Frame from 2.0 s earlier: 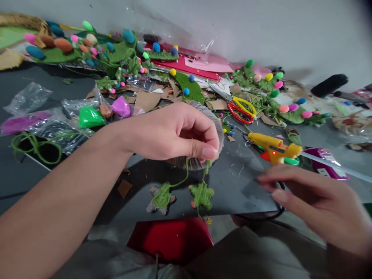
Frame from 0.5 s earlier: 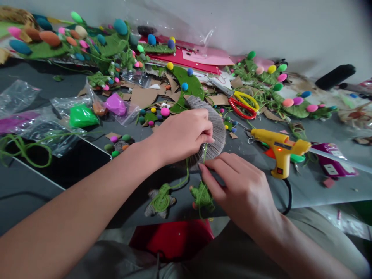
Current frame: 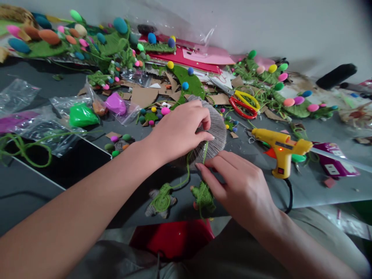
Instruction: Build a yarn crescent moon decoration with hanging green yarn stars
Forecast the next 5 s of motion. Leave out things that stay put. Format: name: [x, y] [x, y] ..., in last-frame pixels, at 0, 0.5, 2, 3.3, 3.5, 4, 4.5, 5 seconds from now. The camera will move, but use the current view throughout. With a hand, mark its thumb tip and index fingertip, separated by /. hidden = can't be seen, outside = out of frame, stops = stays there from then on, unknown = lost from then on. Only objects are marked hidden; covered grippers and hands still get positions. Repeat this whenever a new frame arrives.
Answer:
left hand: [210, 137]/[205, 132] [209, 113]/[199, 124] [170, 51]/[177, 68] [176, 61]/[175, 74] [178, 60]/[174, 78] [181, 63]/[177, 80] stops
right hand: [203, 167]/[210, 175] [212, 164]/[216, 151] [206, 181]/[204, 150] [210, 183]/[208, 152] [210, 174]/[212, 141] [206, 169]/[208, 137] [207, 167]/[208, 136] [206, 172]/[205, 140]

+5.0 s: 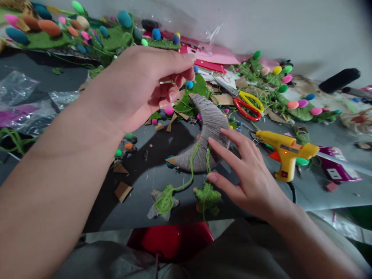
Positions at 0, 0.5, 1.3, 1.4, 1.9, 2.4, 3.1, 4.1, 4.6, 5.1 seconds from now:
gray yarn crescent moon: [213, 129] [213, 129] [213, 129] [213, 129] [211, 131] [211, 130] [238, 118] [229, 110] [219, 105] [220, 104]
left hand: [194, 60]/[186, 78] [197, 65]/[187, 78] [200, 89]/[192, 103] [198, 114]/[193, 119] [198, 133]/[194, 129] [197, 132]/[190, 131] [240, 107]/[235, 134] [228, 122]/[217, 125] [220, 119]/[214, 119] [223, 119]/[223, 119]
right hand: [210, 174]/[210, 141] [210, 180]/[209, 149] [222, 169]/[219, 155] [230, 159]/[230, 158] [217, 149]/[219, 157] [216, 142]/[221, 156] [241, 147]/[241, 158] [246, 144]/[245, 121] [226, 162]/[218, 131] [225, 160]/[218, 127]

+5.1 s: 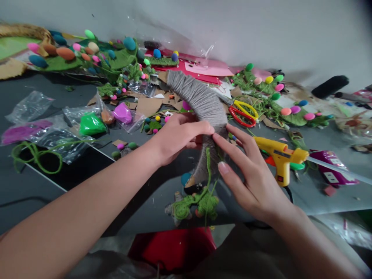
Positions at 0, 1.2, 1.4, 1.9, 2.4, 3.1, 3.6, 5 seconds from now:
gray yarn crescent moon: [213, 116] [213, 115] [213, 115] [213, 112] [213, 113] [222, 119] [218, 125] [210, 130]
left hand: [216, 129]/[216, 129] [218, 126]/[206, 131] [217, 123]/[202, 132] [215, 126]/[211, 129] [220, 127]/[221, 124] [219, 129]/[216, 131] unknown
right hand: [220, 166]/[212, 136] [225, 175]/[215, 141] [225, 174]/[216, 138] [223, 176]/[213, 142] [221, 168]/[216, 132] [230, 141]/[224, 144] [227, 140]/[226, 147] [243, 102]/[245, 103]

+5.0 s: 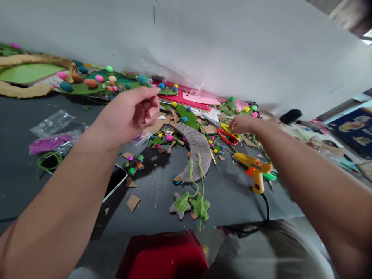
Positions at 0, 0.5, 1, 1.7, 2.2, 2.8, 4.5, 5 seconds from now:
red and yellow scissors: [224, 131] [226, 129] [237, 108] [242, 184] [237, 186] [233, 184] hidden [236, 123]
left hand: [160, 90]/[156, 104] [201, 167]/[206, 167] [205, 173]/[205, 177] [200, 161]/[200, 164] [204, 161]/[201, 163] [204, 162]/[202, 165] [161, 138]/[163, 139] [163, 131]/[166, 129]
right hand: [227, 126]/[230, 126] [222, 124]/[233, 128] [237, 115]/[251, 115] [244, 197]/[255, 188] [241, 201]/[249, 187] [238, 197]/[244, 187] unknown

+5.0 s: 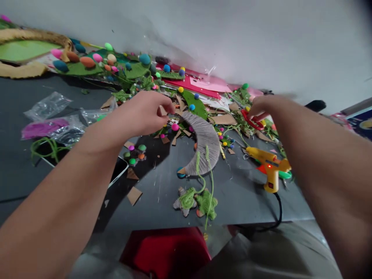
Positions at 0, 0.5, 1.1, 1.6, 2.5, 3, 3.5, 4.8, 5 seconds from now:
red and yellow scissors: [249, 113] [242, 120] [242, 120] [242, 120] [242, 120] [242, 120] [239, 117] [244, 119] [245, 119]
left hand: [168, 119]/[171, 117] [193, 112]/[181, 123] [199, 207]/[203, 207] [199, 228]/[215, 211] [210, 189]/[209, 180] [214, 181]/[203, 176] [206, 190]/[204, 179] [200, 199]/[205, 191] [196, 186]/[198, 179]
right hand: [243, 98]/[246, 104] [232, 93]/[237, 108] [206, 188]/[209, 192] [210, 166]/[211, 168] [219, 159]/[215, 165] [238, 121]/[237, 122] [240, 111]/[242, 110] [228, 131]/[235, 143] [257, 218]/[274, 232]

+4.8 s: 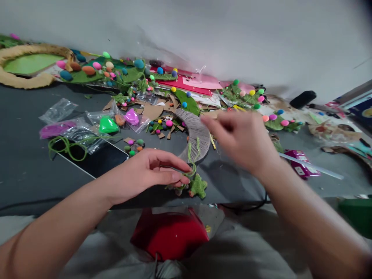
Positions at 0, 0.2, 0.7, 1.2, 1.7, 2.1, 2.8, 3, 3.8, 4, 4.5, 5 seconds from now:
yellow hot glue gun: [254, 152] [254, 152] [252, 149] [260, 146] [268, 151] [267, 157] [275, 166] [265, 149] [233, 176] stops
left hand: [185, 175]/[190, 170] [182, 166]/[186, 162] [179, 161]/[181, 159] [177, 159]/[179, 159] [180, 175]/[185, 173] [182, 178]/[187, 175] [184, 183]/[190, 184] [182, 170]/[186, 166] [188, 182]/[193, 171] [187, 182]/[193, 171] [188, 184]/[194, 174] [196, 192]/[197, 168]
right hand: [208, 121]/[217, 132] [240, 196]/[256, 206] [246, 157]/[259, 167] [257, 151]/[272, 164] [260, 167]/[258, 168] [263, 162]/[268, 173] [273, 173]/[283, 179] [254, 167]/[253, 170] [232, 194]/[232, 197] [232, 197]/[234, 199] stops

